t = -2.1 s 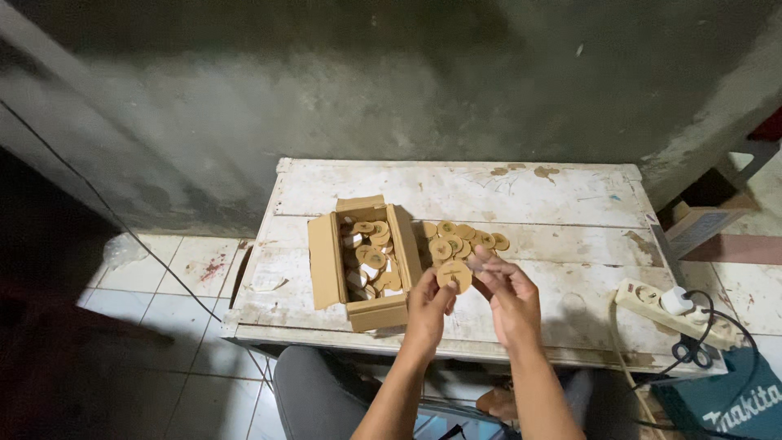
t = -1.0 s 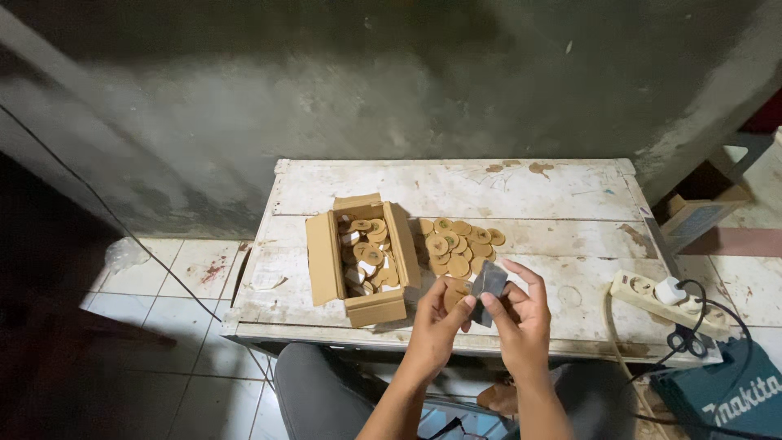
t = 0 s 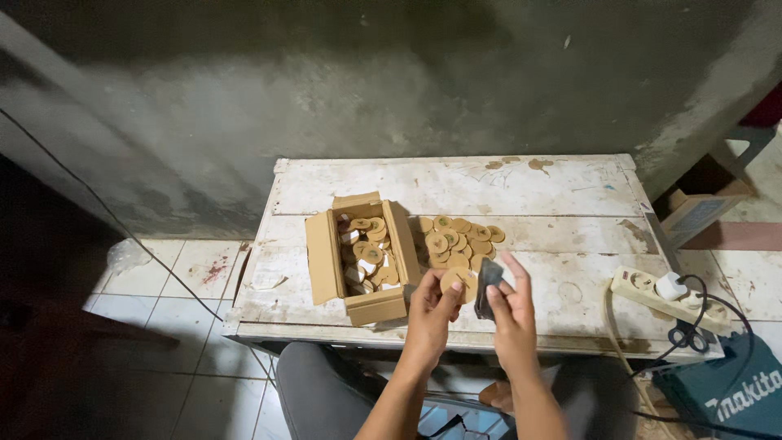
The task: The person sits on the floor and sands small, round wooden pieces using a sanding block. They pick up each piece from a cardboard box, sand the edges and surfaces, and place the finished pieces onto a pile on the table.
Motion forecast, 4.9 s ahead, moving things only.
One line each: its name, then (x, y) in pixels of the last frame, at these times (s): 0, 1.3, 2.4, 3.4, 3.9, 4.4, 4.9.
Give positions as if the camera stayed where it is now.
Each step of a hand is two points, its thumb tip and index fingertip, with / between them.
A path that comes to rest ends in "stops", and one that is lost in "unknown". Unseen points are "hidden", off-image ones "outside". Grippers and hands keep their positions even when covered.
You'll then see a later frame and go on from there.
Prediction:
left hand: (458, 280)/(459, 285) (452, 278)/(459, 283) (445, 276)/(449, 291) (452, 272)/(458, 249) (449, 271)/(457, 257) (448, 270)/(455, 280) (455, 272)/(461, 277)
right hand: (492, 287)/(501, 253) (475, 289)/(472, 280) (468, 291)/(465, 283) (471, 282)/(471, 263) (468, 294)/(468, 274) (467, 289)/(465, 272) (486, 279)/(485, 277)

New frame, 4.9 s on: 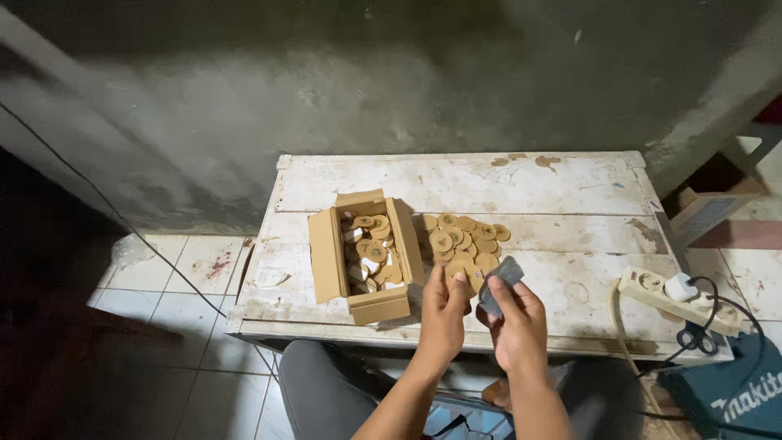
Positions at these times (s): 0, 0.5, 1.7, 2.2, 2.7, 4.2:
round wooden disc: (461, 276) (456, 271) (449, 265) (448, 263) (450, 264) (457, 274)
folded gray sandpaper: (500, 285) (488, 284) (474, 264) (471, 276) (477, 267) (488, 271)
left hand: (460, 274)/(466, 279) (456, 268)/(464, 262) (443, 254)/(451, 273) (439, 248)/(450, 267) (446, 252)/(455, 274) (466, 268)/(468, 294)
right hand: (492, 280)/(491, 278) (476, 278)/(475, 271) (462, 256)/(465, 265) (459, 270)/(463, 278) (466, 261)/(469, 268) (474, 258)/(476, 264)

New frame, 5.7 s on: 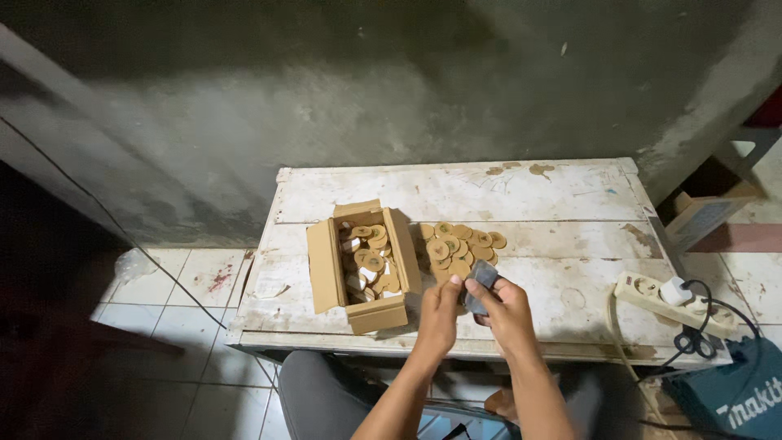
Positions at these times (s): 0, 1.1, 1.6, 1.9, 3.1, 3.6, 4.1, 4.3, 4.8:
folded gray sandpaper: (480, 285) (481, 288) (493, 290) (490, 285) (494, 295) (492, 291) (495, 295) (496, 291) (478, 292)
left hand: (456, 279)/(465, 302) (454, 276)/(470, 298) (472, 285)/(479, 304) (466, 276)/(479, 297) (469, 274)/(472, 297) (460, 274)/(458, 299) (464, 279)/(467, 300) (467, 281)/(480, 299) (455, 271)/(455, 297)
right hand: (467, 279)/(470, 286) (469, 283)/(471, 291) (484, 287)/(481, 287) (478, 279)/(479, 285) (483, 289)/(479, 284) (480, 287)/(477, 283) (482, 292)/(478, 284) (484, 287)/(484, 288) (468, 287)/(471, 297)

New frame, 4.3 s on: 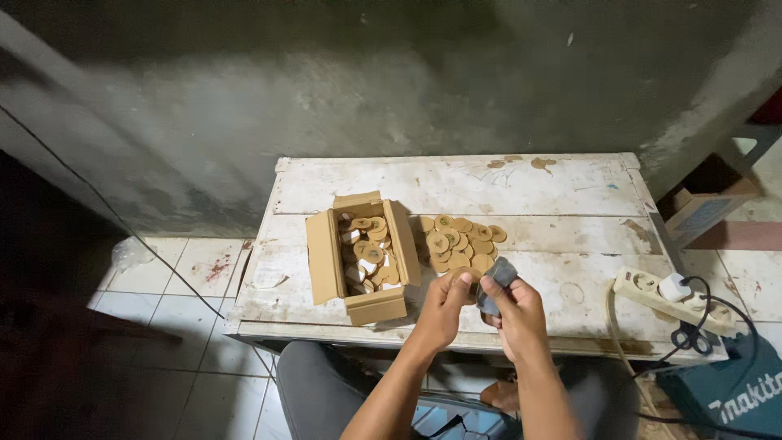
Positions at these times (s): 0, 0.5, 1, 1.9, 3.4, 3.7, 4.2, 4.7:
round wooden disc: (467, 282) (455, 282) (463, 287) (458, 277) (463, 290) (452, 290) stops
folded gray sandpaper: (496, 284) (478, 285) (485, 274) (479, 288) (483, 283) (482, 291) (463, 295) (459, 294)
left hand: (468, 273)/(480, 292) (456, 263)/(455, 290) (468, 270)/(464, 297) (457, 264)/(451, 290) (461, 273)/(461, 296) (452, 273)/(452, 296) stops
right hand: (485, 279)/(484, 281) (468, 279)/(471, 290) (476, 268)/(478, 278) (466, 284)/(466, 279) (473, 279)/(479, 268) (484, 283)/(484, 281) (467, 310)/(461, 295) (469, 306)/(462, 294)

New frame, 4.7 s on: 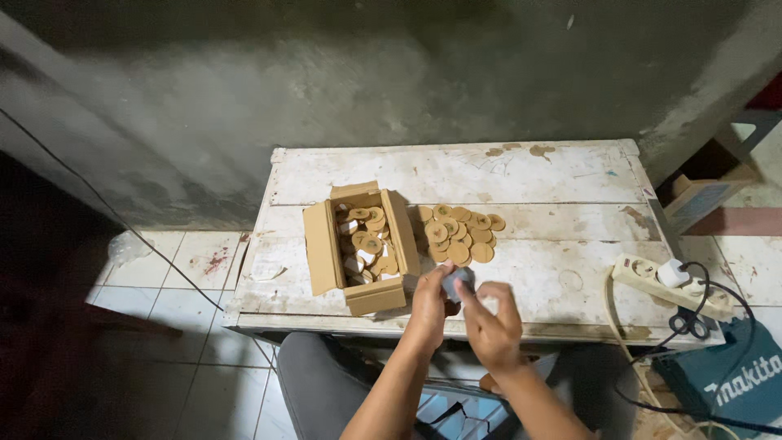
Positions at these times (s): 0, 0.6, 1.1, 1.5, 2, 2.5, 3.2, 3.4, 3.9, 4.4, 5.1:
folded gray sandpaper: (458, 284) (482, 284) (478, 289) (480, 297) (488, 291) (483, 292) (491, 280) (481, 285) (479, 295) stops
right hand: (468, 296)/(461, 284) (491, 283)/(493, 282) (469, 295)/(474, 292) (466, 301)/(459, 290) (472, 297)/(469, 288) (466, 300)/(463, 287) (490, 273)/(481, 269) (472, 288)/(466, 277) (475, 300)/(459, 289) (469, 299)/(464, 284) (463, 300)/(456, 289)

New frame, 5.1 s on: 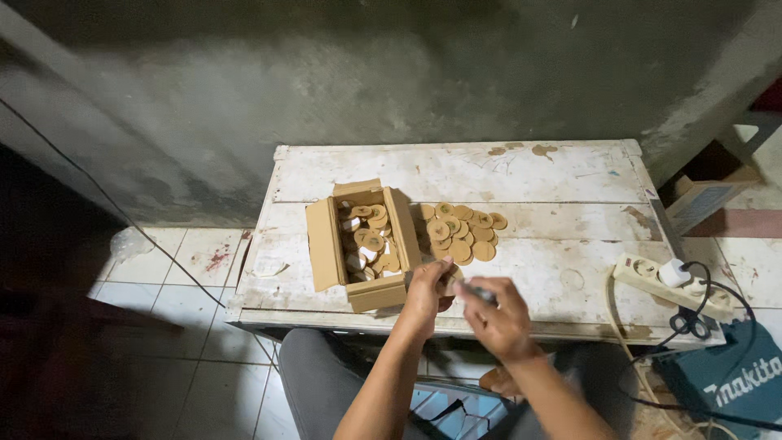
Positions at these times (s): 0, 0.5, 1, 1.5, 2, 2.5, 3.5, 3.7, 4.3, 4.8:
round wooden disc: (450, 280) (455, 280) (457, 277) (459, 276) (462, 276) (465, 273) (462, 282) stops
folded gray sandpaper: (478, 292) (477, 289) (482, 279) (475, 274) (478, 269) (484, 261) (483, 285) (490, 274) (486, 278) (484, 272)
left hand: (450, 258)/(441, 279) (458, 260)/(458, 274) (456, 256)/(455, 279) (460, 256)/(454, 278) (462, 254)/(460, 277) (465, 255)/(462, 277) (470, 264)/(461, 282) (472, 264)/(461, 283) (475, 269)/(466, 291) (464, 253)/(467, 279)
right hand: (466, 296)/(460, 285) (466, 288)/(457, 294) (475, 283)/(463, 278) (479, 285)/(467, 278) (482, 279)/(471, 272) (488, 268)/(477, 263) (481, 300)/(470, 285) (486, 280)/(473, 272) (486, 288)/(480, 279) (492, 286)/(476, 275)

